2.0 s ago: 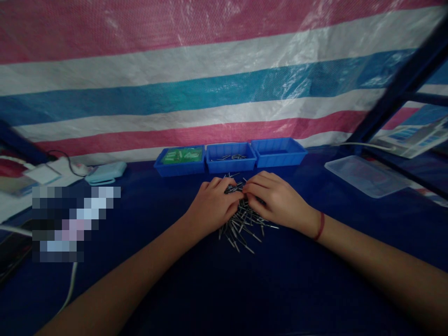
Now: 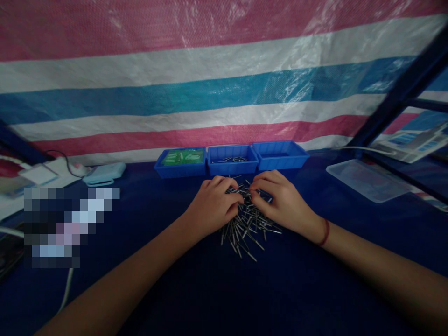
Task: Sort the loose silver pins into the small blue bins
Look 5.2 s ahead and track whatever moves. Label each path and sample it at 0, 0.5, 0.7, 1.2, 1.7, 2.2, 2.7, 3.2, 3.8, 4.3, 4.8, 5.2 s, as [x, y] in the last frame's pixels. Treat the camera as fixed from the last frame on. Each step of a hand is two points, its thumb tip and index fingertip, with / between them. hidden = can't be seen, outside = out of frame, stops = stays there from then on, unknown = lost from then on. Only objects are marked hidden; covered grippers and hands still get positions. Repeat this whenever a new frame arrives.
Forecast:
silver pin: hidden hidden [246, 191] [244, 194] [244, 195] [245, 193] [245, 194] [239, 159] hidden hidden hidden hidden
left hand: [238, 205]/[243, 204] [240, 202]/[240, 202] [242, 197]/[243, 196] [243, 200]/[242, 197] [243, 200]/[244, 198] [240, 197]/[242, 195] [245, 198]/[241, 195] [227, 195]/[230, 192] [244, 212]/[248, 209] [244, 209]/[242, 210] [248, 205]/[248, 201] [236, 195]/[241, 195]
right hand: [254, 192]/[249, 195] [252, 194]/[248, 198] [251, 197]/[244, 193] [247, 197]/[245, 197] [246, 200]/[246, 198] [249, 198]/[247, 194] [248, 199]/[242, 200] [249, 157]/[247, 157] [261, 184]/[256, 182] [259, 189]/[254, 187] [249, 204]/[246, 206] [255, 207]/[248, 209]

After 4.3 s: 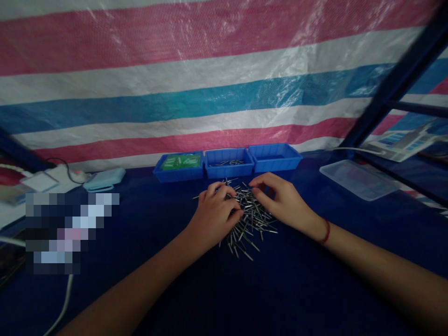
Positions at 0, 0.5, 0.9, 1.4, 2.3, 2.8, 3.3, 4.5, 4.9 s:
left hand: [240, 211]/[239, 212] [243, 206]/[243, 202] [231, 197]/[236, 197] [235, 203]/[239, 197] [243, 204]/[244, 200] [237, 200]/[240, 197] [236, 201]/[240, 197] [237, 208]/[239, 206] [239, 211]/[240, 213]
right hand: [254, 190]/[249, 189] [244, 205]/[241, 207] [250, 208]/[244, 210] [244, 210]/[240, 214] [243, 204]/[240, 212] [247, 202]/[246, 197] [247, 202]/[244, 202] [258, 181]/[254, 178] [255, 186]/[250, 184]

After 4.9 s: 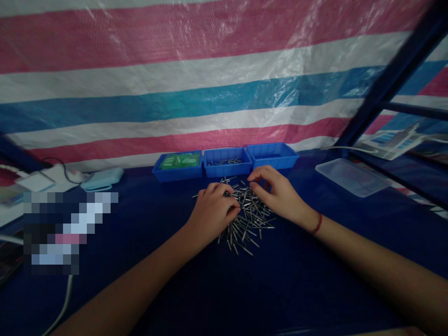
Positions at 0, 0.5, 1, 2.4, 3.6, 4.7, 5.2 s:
left hand: [238, 209]/[238, 210] [238, 193]/[245, 192] [241, 196]/[242, 195] [238, 195]/[231, 193] [239, 221]/[243, 222] [234, 217]/[237, 219] [234, 213]/[232, 216]
right hand: [253, 184]/[249, 182] [243, 199]/[238, 200] [244, 195]/[245, 201] [243, 187]/[238, 189] [258, 180]/[253, 181] [254, 186]/[249, 187] [253, 189]/[248, 191]

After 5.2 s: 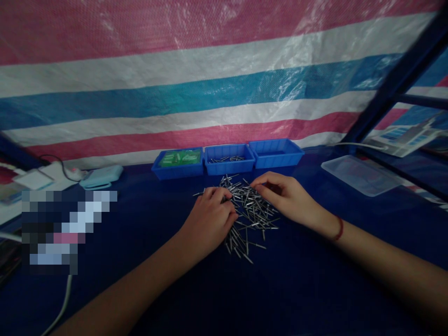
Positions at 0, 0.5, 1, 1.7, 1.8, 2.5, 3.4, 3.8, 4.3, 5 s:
silver pin: hidden [246, 201] [247, 198] [247, 198] [250, 191] hidden hidden hidden hidden hidden
left hand: [236, 213]/[234, 215] [244, 201]/[246, 204] [245, 204]/[247, 204] [244, 205]/[237, 205] [244, 207]/[236, 204] [231, 204]/[235, 199] [240, 205]/[239, 203] [239, 197]/[240, 197] [243, 200]/[247, 198] [241, 199]/[241, 197]
right hand: [256, 188]/[251, 189] [247, 205]/[249, 203] [252, 201]/[247, 199] [253, 199]/[252, 208] [255, 193]/[255, 200] [249, 176]/[246, 175] [257, 189]/[252, 189] [252, 201]/[247, 198] [250, 200]/[247, 198] [250, 203]/[245, 209]

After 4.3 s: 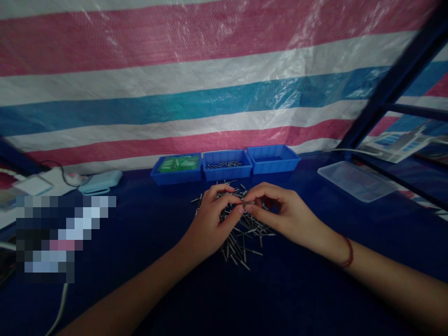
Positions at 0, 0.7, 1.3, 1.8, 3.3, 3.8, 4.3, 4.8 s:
silver pin: [244, 203] [244, 202] [217, 151] hidden hidden hidden hidden hidden
silver pin: hidden hidden hidden hidden [238, 200] [240, 201] [233, 152] hidden
left hand: [240, 207]/[244, 205] [237, 205]/[238, 204] [227, 199]/[230, 196] [228, 207]/[232, 206] [237, 205]/[240, 202] [237, 205]/[236, 199] [231, 201]/[227, 193] [229, 214]/[232, 209]
right hand: [247, 207]/[244, 205] [246, 210]/[241, 215] [225, 155]/[223, 156] [254, 180]/[249, 181] [245, 204]/[239, 200] [243, 205]/[236, 204] [239, 155]/[234, 157] [251, 178]/[247, 178]

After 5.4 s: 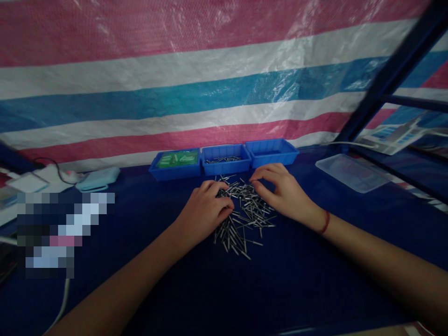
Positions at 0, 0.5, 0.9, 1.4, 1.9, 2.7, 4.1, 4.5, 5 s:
silver pin: hidden hidden [237, 196] [240, 194] [241, 194] [244, 203] hidden hidden hidden
left hand: [232, 210]/[233, 210] [232, 203]/[233, 204] [240, 204]/[239, 195] [238, 198]/[238, 195] [235, 196]/[236, 193] [238, 204]/[244, 202] [237, 211]/[248, 212] [240, 213]/[242, 213] [236, 200]/[238, 200]
right hand: [255, 183]/[250, 185] [243, 208]/[238, 205] [243, 198]/[239, 202] [243, 198]/[238, 203] [243, 197]/[240, 195] [248, 206]/[249, 208] [257, 178]/[258, 185] [255, 182]/[256, 190] [247, 198]/[244, 199]

